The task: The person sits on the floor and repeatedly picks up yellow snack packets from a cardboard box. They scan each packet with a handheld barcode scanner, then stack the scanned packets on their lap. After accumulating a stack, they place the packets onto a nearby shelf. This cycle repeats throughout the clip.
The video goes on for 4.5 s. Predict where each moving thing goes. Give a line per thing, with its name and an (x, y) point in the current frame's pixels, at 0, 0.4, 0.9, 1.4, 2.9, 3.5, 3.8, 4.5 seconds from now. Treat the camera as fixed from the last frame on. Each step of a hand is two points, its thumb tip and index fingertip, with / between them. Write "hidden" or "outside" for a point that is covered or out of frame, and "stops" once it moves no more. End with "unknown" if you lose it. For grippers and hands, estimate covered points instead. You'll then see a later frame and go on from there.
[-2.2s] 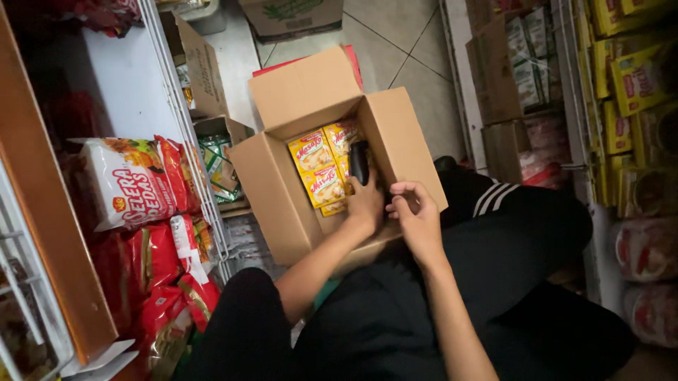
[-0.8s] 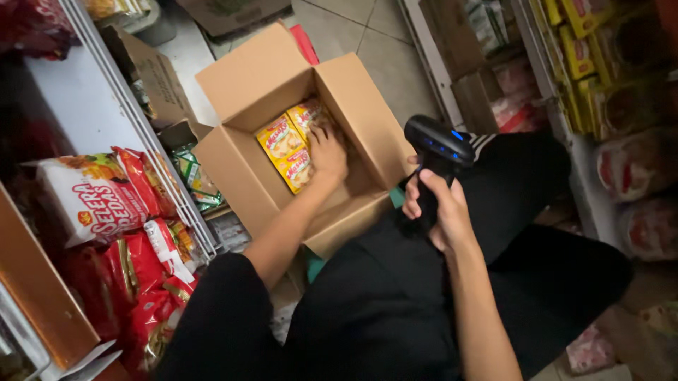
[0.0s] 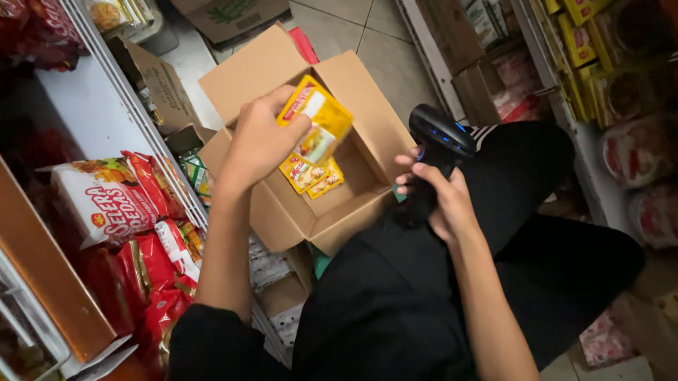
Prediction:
black handheld barcode scanner: (439, 145) (514, 170) (637, 294) (525, 293) (533, 295) (520, 244) (517, 260) (496, 280)
strip of yellow Masako packets: (316, 120) (461, 160) outside (545, 221) (423, 252) (431, 266) (421, 259) (424, 260)
left hand: (303, 119)/(306, 103) (465, 124)/(482, 90) (647, 282)/(671, 214) (577, 186)/(577, 155) (453, 226)/(461, 214) (461, 226)/(467, 209) (459, 217)/(456, 210) (463, 219)/(459, 213)
right hand: (419, 165)/(413, 151) (482, 203)/(469, 182) (583, 281)/(583, 269) (494, 298)/(500, 272) (498, 299)/(510, 283) (483, 250)/(493, 240) (495, 279)/(519, 260) (492, 312)/(509, 272)

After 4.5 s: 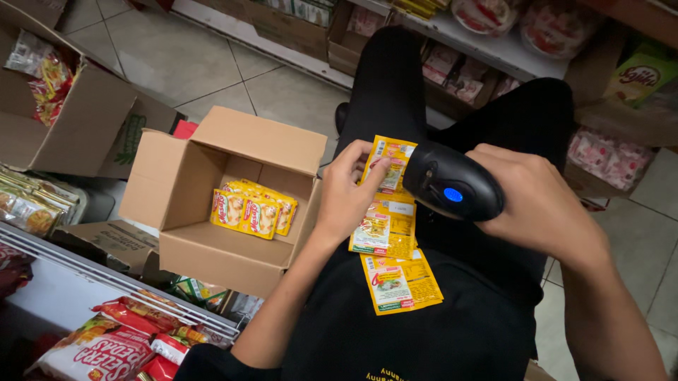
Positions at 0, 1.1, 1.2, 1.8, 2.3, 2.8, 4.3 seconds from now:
black handheld barcode scanner: (453, 184) (477, 166) (480, 171) (470, 190) (480, 190) (509, 215) (495, 208)
strip of yellow Masako packets: (389, 222) (394, 206) (397, 199) (401, 196) (401, 195) (416, 178) (413, 181)
left hand: (389, 161)/(386, 158) (399, 168)/(390, 149) (403, 166)/(395, 141) (405, 158)/(400, 127) (408, 161)/(399, 138) (427, 164)/(424, 112) (412, 192)/(408, 128)
right hand: (476, 212)/(456, 168) (493, 198)/(484, 153) (497, 200)/(486, 157) (491, 215)/(481, 174) (494, 219)/(480, 173) (494, 251)/(470, 190) (500, 237)/(474, 194)

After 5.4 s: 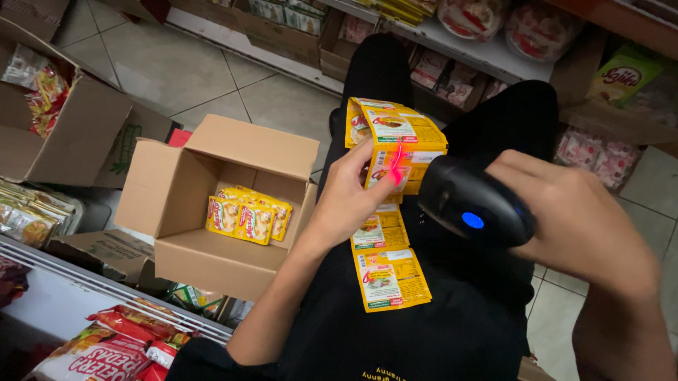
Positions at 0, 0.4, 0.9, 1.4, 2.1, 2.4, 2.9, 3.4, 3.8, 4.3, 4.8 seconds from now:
black handheld barcode scanner: (476, 203) (470, 209) (472, 197) (486, 175) (478, 208) (480, 203) (488, 190) (498, 173) (487, 195) (477, 211) (488, 193)
strip of yellow Masako packets: (394, 180) (395, 178) (401, 163) (392, 174) (403, 168) (401, 169) (394, 162) (393, 171) (391, 173) (394, 172) (399, 170)
left hand: (400, 174)/(401, 147) (398, 174)/(399, 149) (390, 173)/(388, 119) (393, 166)/(393, 147) (402, 171)/(402, 143) (404, 166)/(404, 141) (386, 169)/(386, 123) (398, 175)/(398, 156) (398, 181)/(395, 154) (402, 179)/(400, 155) (410, 203)/(404, 135)
right hand: (502, 232)/(485, 183) (492, 237)/(479, 186) (472, 225)/(453, 182) (479, 209)/(467, 164) (499, 238)/(489, 183) (493, 229)/(481, 180) (472, 228)/(452, 172) (485, 212)/(475, 155) (510, 230)/(497, 174) (493, 238)/(483, 187) (464, 237)/(452, 185)

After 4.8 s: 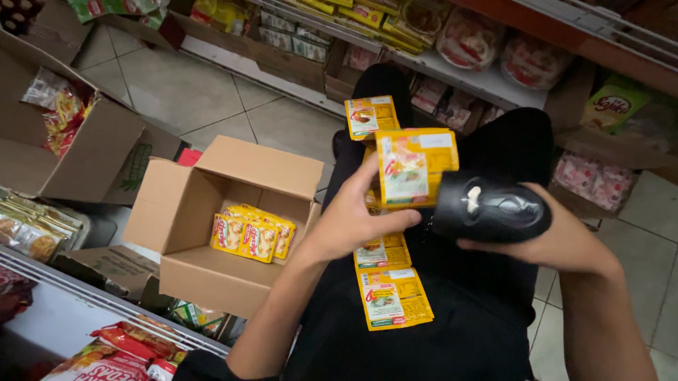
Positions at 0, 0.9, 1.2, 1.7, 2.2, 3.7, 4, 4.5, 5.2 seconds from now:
black handheld barcode scanner: (490, 210) (480, 228) (493, 223) (532, 180) (494, 212) (490, 226) (480, 241) (486, 247) (503, 200)
left hand: (415, 218)/(410, 152) (419, 203)/(420, 174) (417, 193)/(417, 157) (416, 200)/(420, 169) (415, 198)/(416, 168) (413, 207)/(413, 177) (413, 215)/(414, 174) (404, 184)/(415, 169) (407, 209)/(411, 186)
right hand: (468, 252)/(455, 202) (497, 259)/(485, 208) (493, 248)/(481, 197) (479, 223)/(476, 186) (512, 244)/(498, 199) (512, 255)/(497, 213) (500, 269)/(486, 220) (486, 269)/(461, 235) (482, 239)/(475, 200)

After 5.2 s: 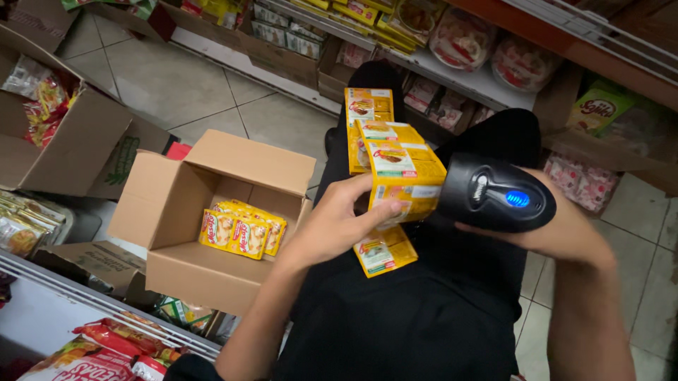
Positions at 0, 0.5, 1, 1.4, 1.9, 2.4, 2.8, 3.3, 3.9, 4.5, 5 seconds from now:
black handheld barcode scanner: (496, 195) (486, 224) (487, 225) (497, 197) (503, 217) (477, 238) (480, 233) (494, 192) (465, 209) (461, 217) (417, 251)
strip of yellow Masako packets: (400, 177) (401, 176) (399, 174) (405, 169) (410, 175) (406, 176) (406, 174) (405, 164) (390, 159) (390, 155) (389, 147)
left hand: (400, 205)/(404, 181) (400, 208)/(401, 185) (401, 195)/(404, 169) (415, 228)/(417, 155) (415, 219)/(415, 171) (410, 224)/(410, 167) (411, 217)/(410, 167) (412, 237)/(414, 184) (404, 210)/(408, 178) (405, 208)/(407, 180) (396, 181)/(384, 153)
right hand: (474, 233)/(467, 194) (501, 256)/(487, 211) (491, 252)/(481, 207) (465, 240)/(459, 198) (517, 250)/(501, 205) (496, 268)/(481, 224) (489, 261)/(460, 217) (471, 238)/(457, 191) (492, 235)/(470, 201) (481, 242)/(463, 199) (461, 267)/(429, 229)

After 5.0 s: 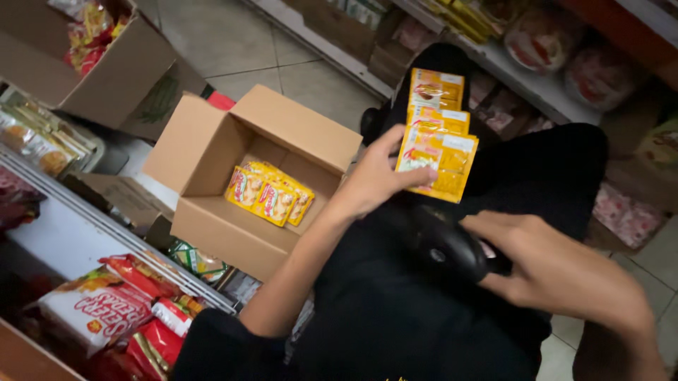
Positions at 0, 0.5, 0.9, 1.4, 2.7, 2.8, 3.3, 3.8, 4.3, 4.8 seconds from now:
black handheld barcode scanner: (453, 244) (231, 210) (285, 194) hidden hidden hidden (364, 187) stops
strip of yellow Masako packets: (436, 140) (429, 106) (434, 94) (434, 94) (467, 121) (469, 123) (506, 129) (534, 132) (549, 136) (581, 137)
left hand: (433, 175)/(428, 145) (431, 131)/(413, 102) (433, 128)/(416, 93) (431, 127)/(418, 91) (497, 89)/(508, 56) (476, 77)/(488, 45) (480, 134)/(480, 98) (522, 108)/(526, 85) (519, 157)/(531, 120) (533, 161)/(542, 136)
right hand: (476, 275)/(454, 230) (316, 216)/(294, 182) (317, 186)/(322, 187) (324, 186)/(329, 182) (468, 128)/(465, 122) (481, 123)/(475, 118) (555, 106)/(524, 91) (562, 124)/(543, 112) (622, 118)/(591, 96) outside/(655, 72)

